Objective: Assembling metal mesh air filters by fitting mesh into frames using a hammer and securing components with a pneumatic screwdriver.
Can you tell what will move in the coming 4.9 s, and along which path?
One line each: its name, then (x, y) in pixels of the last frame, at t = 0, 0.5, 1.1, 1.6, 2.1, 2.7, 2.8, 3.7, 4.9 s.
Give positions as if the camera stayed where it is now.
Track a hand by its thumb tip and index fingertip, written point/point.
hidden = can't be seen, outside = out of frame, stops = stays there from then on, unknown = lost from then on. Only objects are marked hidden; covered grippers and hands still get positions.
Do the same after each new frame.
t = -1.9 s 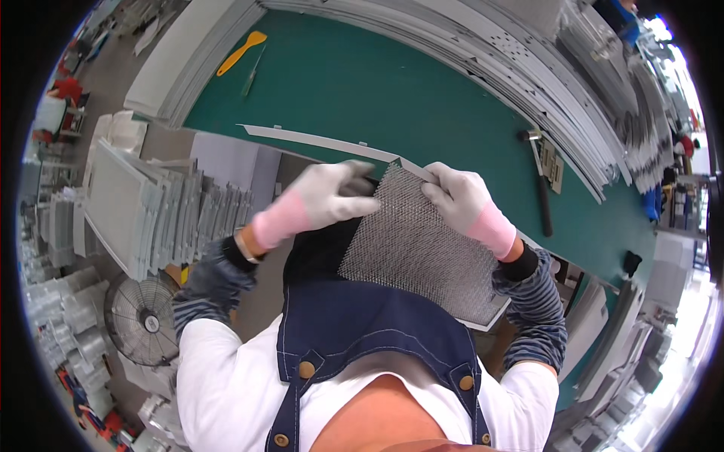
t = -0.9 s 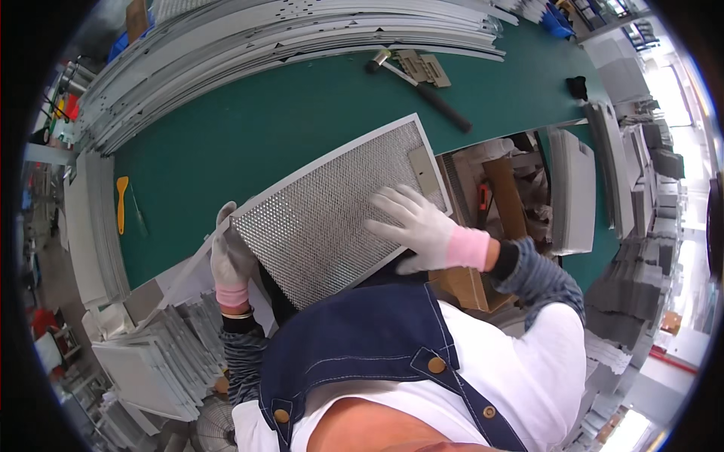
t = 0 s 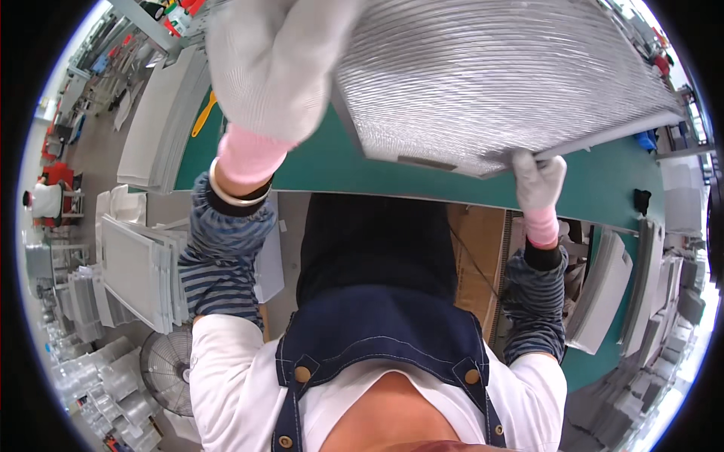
framed metal mesh filter: (486, 85) (385, 183) (371, 194) (369, 200) (392, 201) (378, 202) (374, 203) (390, 54) (335, 47)
left hand: (358, 27)/(369, 11) (337, 115)/(325, 106) (364, 122)/(421, 95) (389, 124)/(385, 113) (463, 146)/(437, 131) (423, 134)/(392, 128) (418, 140)/(391, 125) (229, 64)/(239, 65) (442, 97)/(428, 58)
right hand: (513, 145)/(504, 165) (484, 85)/(475, 87) (511, 82)/(461, 58) (439, 129)/(475, 80) (490, 148)/(522, 116) (450, 137)/(463, 105) (421, 148)/(454, 106) (545, 79)/(540, 69) (503, 114)/(497, 106)

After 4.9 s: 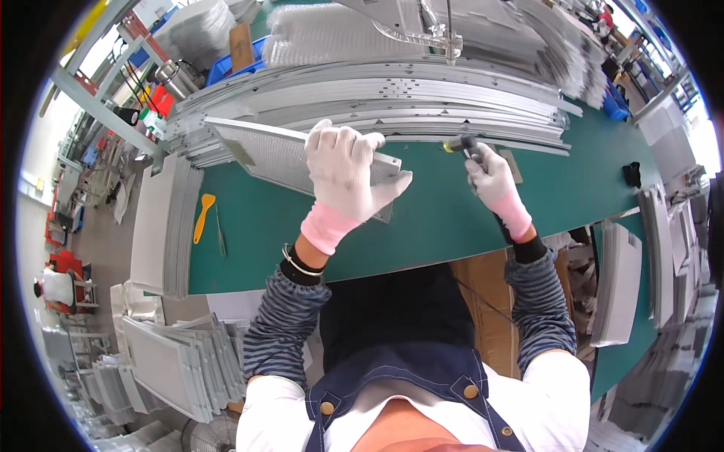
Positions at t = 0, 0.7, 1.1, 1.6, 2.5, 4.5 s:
framed metal mesh filter: (294, 156) (292, 163) (292, 165) (287, 167) (284, 165) (265, 175)
soft-faced hammer with black handle: (486, 181) (418, 215) (462, 193) (457, 108) (421, 204) (451, 212)
orange and black power screwdriver with screw feeder: (449, 17) (449, 17) (449, 17) (449, 17) hidden (428, 20)
left hand: (403, 174)/(380, 144) (395, 161)/(377, 133) (394, 158)/(374, 143) (397, 155)/(375, 156) (393, 163)/(369, 134) (393, 160)/(380, 143)
right hand: (468, 161)/(461, 154) (423, 181)/(412, 177) (436, 177)/(432, 162) (439, 116)/(429, 112) (432, 169)/(427, 166) outside

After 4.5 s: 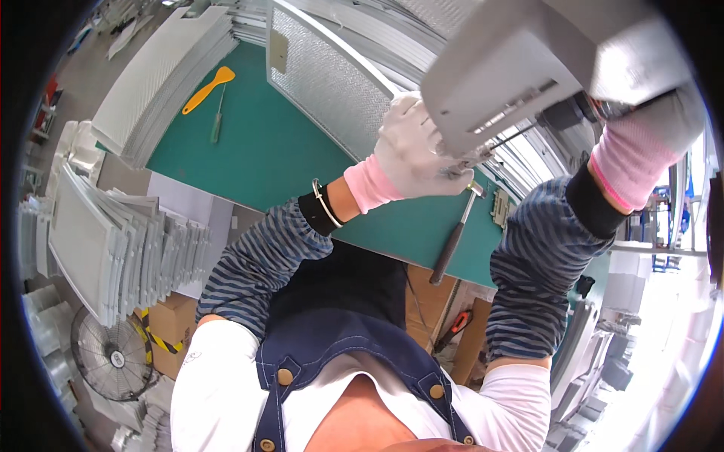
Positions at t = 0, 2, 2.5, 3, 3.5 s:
framed metal mesh filter: (334, 90) (367, 73) (361, 69) (359, 72) (353, 74)
orange and black power screwdriver with screw feeder: (588, 107) hidden (612, 89) (615, 83) (610, 76)

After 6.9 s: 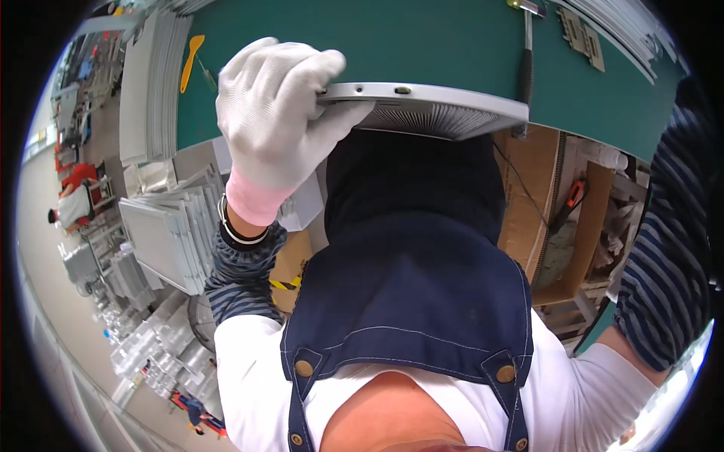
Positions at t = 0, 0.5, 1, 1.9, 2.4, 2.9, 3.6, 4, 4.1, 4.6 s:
framed metal mesh filter: (419, 113) (417, 103) (424, 102) (412, 122) (369, 100) (300, 72) (337, 44) (339, 80) (341, 85) (347, 83)
left hand: (342, 104)/(335, 77) (379, 86)/(365, 54) (399, 81)/(377, 63) (377, 76)/(360, 72) (293, 83)/(284, 55) (143, 115)/(143, 99) (195, 91)/(196, 81) (236, 88)/(242, 67) (238, 93)/(246, 73) (237, 107)/(244, 85)

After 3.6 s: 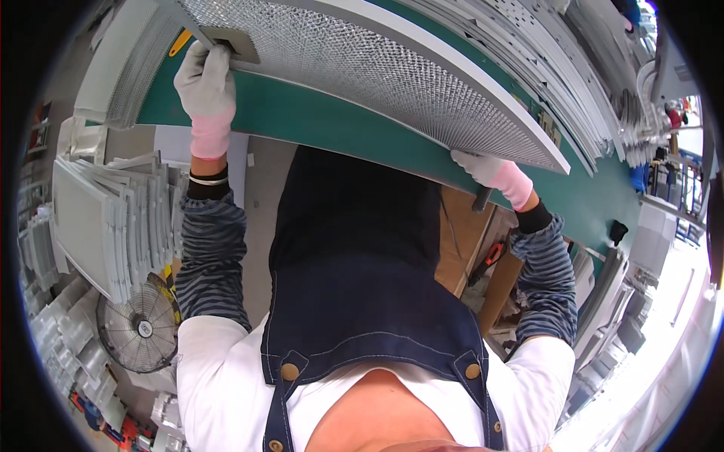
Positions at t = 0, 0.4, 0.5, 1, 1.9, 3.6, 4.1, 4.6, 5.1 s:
framed metal mesh filter: (385, 79) (359, 111) (356, 116) (358, 114) (353, 126) (575, 171) outside (71, 223) (63, 212)
soft-faced hammer with black handle: (486, 192) (486, 192) (486, 192) (486, 192) (370, 43) (552, 167) stops
left hand: (215, 46)/(221, 35) (249, 66)/(270, 47) (246, 72)/(268, 55) (236, 87)/(258, 67) (266, 57)/(278, 37) (498, 175)/(540, 152) (184, 137)/(176, 102) (83, 261)/(77, 263) unknown
right hand: (455, 152)/(456, 150) (480, 116)/(472, 99) (471, 110)/(468, 90) (453, 95)/(450, 85) (335, 54)/(326, 51) (539, 167)/(504, 127) (487, 128)/(474, 111) (510, 116)/(488, 105) (593, 32)/(587, 23)

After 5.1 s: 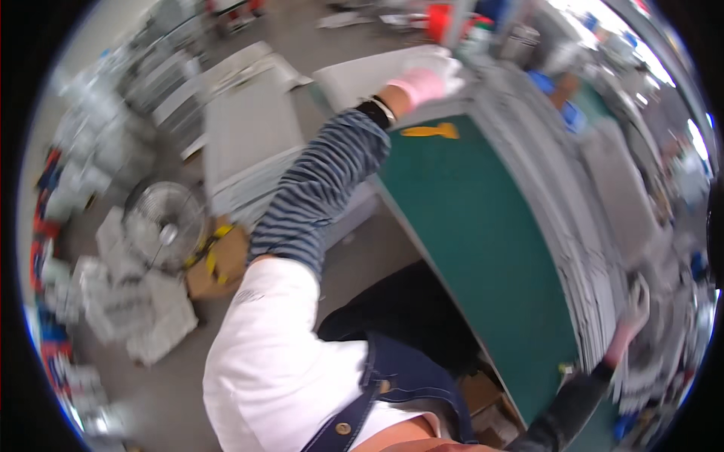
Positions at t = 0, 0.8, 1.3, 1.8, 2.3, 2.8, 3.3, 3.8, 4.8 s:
fine notched mesh sheet: (368, 77) (368, 77) (369, 68) (370, 68) outside (519, 191) (510, 262) (503, 263) (584, 289)
left hand: (452, 82)/(446, 66) (446, 96)/(441, 68) (444, 86)/(437, 66) (443, 75)/(437, 55) outside (451, 86)/(489, 91) (520, 197)/(533, 202) (514, 200)/(527, 202) (593, 197)/(600, 202)
right hand: (632, 280)/(632, 273) (586, 198)/(608, 173) (586, 203)/(606, 176) (602, 198)/(616, 181) (626, 197)/(629, 188) (584, 200)/(607, 181) (606, 197)/(613, 186) (653, 204)/(655, 181) unknown

